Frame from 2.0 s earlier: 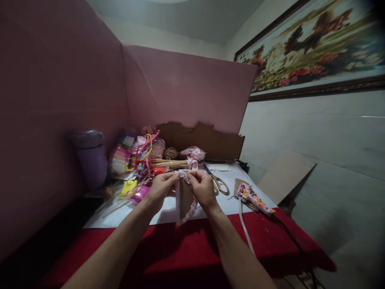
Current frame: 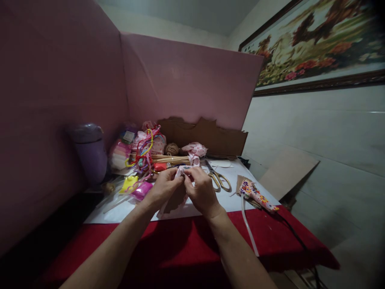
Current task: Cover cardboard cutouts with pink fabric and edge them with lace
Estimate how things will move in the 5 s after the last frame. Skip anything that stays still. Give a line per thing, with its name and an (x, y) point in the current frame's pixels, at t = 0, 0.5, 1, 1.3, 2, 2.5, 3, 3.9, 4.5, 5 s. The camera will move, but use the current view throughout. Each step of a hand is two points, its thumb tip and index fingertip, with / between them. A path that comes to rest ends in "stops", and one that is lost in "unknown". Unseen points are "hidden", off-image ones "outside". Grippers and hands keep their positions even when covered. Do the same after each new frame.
left hand: (189, 176)/(188, 177) (186, 175)/(187, 175) (189, 174)/(188, 173) (189, 173)/(189, 170) (187, 180)/(189, 170) (187, 181)/(189, 172) (186, 182)/(187, 172) (188, 178)/(189, 161) (186, 177)/(187, 159) (182, 165)/(184, 162)
right hand: (187, 176)/(182, 174) (190, 171)/(187, 171) (188, 172)/(188, 171) (188, 170)/(188, 173) (190, 174)/(185, 172) (187, 175)/(185, 174) (195, 169)/(191, 171) (189, 169)/(187, 170) (188, 175)/(183, 173) (183, 185)/(175, 177)

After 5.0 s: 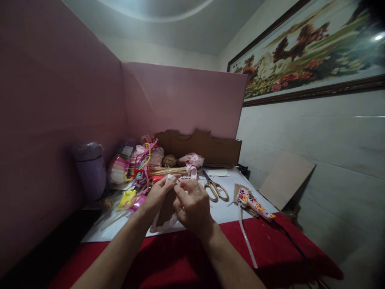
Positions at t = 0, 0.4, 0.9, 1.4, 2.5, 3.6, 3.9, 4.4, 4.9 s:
half-round cardboard cutout covered in pink fabric: (167, 209) (170, 208) (174, 209) (171, 209) (175, 212) (175, 207) (177, 209) (180, 214) (178, 214)
floral hot glue gun: (252, 203) (252, 203) (252, 203) (252, 203) (252, 203) (253, 195) (268, 183) (222, 197) (209, 190)
left hand: (178, 177)/(181, 175) (181, 181)/(182, 180) (183, 191)/(185, 171) (182, 194)/(185, 179) (185, 199)/(189, 187) (186, 195)/(188, 183) (187, 195)/(188, 182) (190, 206)/(195, 188) (188, 207)/(192, 196)
right hand: (180, 197)/(172, 190) (187, 179)/(183, 185) (184, 180)/(184, 184) (191, 180)/(185, 184) (201, 191)/(188, 187) (255, 203)/(252, 194) (264, 191)/(263, 192) (218, 212)/(220, 218) (200, 203)/(215, 221)

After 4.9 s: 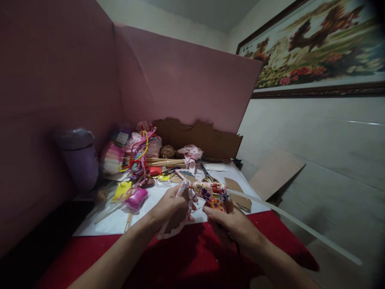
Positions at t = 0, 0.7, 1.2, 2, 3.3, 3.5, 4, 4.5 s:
floral hot glue gun: (214, 194) (212, 194) (211, 193) (211, 194) (206, 193) stops
right hand: (203, 206)/(217, 225) (203, 207)/(217, 224) (202, 207)/(216, 224) (202, 206)/(217, 228) (197, 204)/(210, 229) (197, 203)/(209, 227) (197, 204)/(209, 230) (197, 204)/(211, 231)

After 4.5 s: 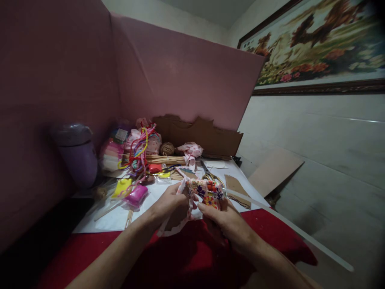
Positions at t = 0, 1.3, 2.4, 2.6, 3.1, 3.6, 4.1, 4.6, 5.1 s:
floral hot glue gun: (208, 191) (209, 191) (238, 176) (245, 174) (218, 191) (216, 191) (215, 190) (214, 190) (215, 193)
right hand: (198, 201)/(212, 228) (199, 201)/(213, 229) (224, 188)/(226, 202) (231, 185)/(228, 193) (208, 202)/(220, 226) (206, 201)/(218, 226) (204, 200)/(218, 226) (204, 200)/(219, 226) (204, 203)/(221, 226)

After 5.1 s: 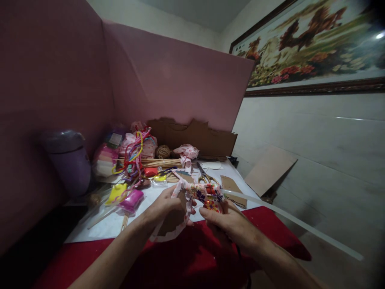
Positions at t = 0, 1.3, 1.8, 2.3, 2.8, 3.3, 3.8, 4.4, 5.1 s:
half-round cardboard cutout covered in pink fabric: (173, 217) (171, 214) (171, 212) (163, 205) (163, 205) (165, 208) (164, 209) (166, 208) (167, 208)
floral hot glue gun: (209, 195) (239, 183) (234, 192) (241, 196) stops
left hand: (184, 209)/(189, 192) (183, 206)/(190, 188) (184, 204)/(190, 184) (176, 196)/(182, 176) (177, 195)/(180, 174) (178, 200)/(185, 181) (177, 200)/(183, 189) (180, 199)/(185, 179) (181, 201)/(185, 182)
right hand: (198, 206)/(216, 227) (240, 187)/(241, 187) (228, 177)/(228, 186) (179, 173)/(172, 178) (176, 171)/(174, 182) (177, 174)/(177, 186) (172, 181)/(174, 187) (176, 176)/(176, 187) (179, 174)/(177, 185)

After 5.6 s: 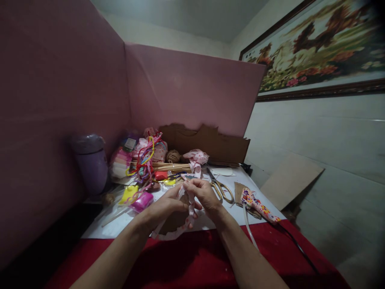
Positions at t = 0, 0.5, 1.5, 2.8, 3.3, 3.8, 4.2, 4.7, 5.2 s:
half-round cardboard cutout covered in pink fabric: (175, 217) (176, 216) (173, 207) (171, 200) (174, 205) (174, 204) (169, 197) stops
left hand: (193, 210)/(199, 187) (191, 208)/(198, 192) (184, 193)/(188, 174) (165, 172)/(179, 173) (174, 172)/(186, 177) (171, 174)/(182, 176) (162, 170)/(178, 169) (155, 170)/(175, 170) (159, 169)/(175, 168)
right hand: (184, 183)/(190, 193) (179, 193)/(181, 192) (197, 175)/(192, 175) (186, 184)/(187, 188) (183, 189)/(181, 191) (185, 188)/(184, 192) (193, 183)/(188, 180) (182, 192)/(174, 191) (183, 194)/(172, 181)

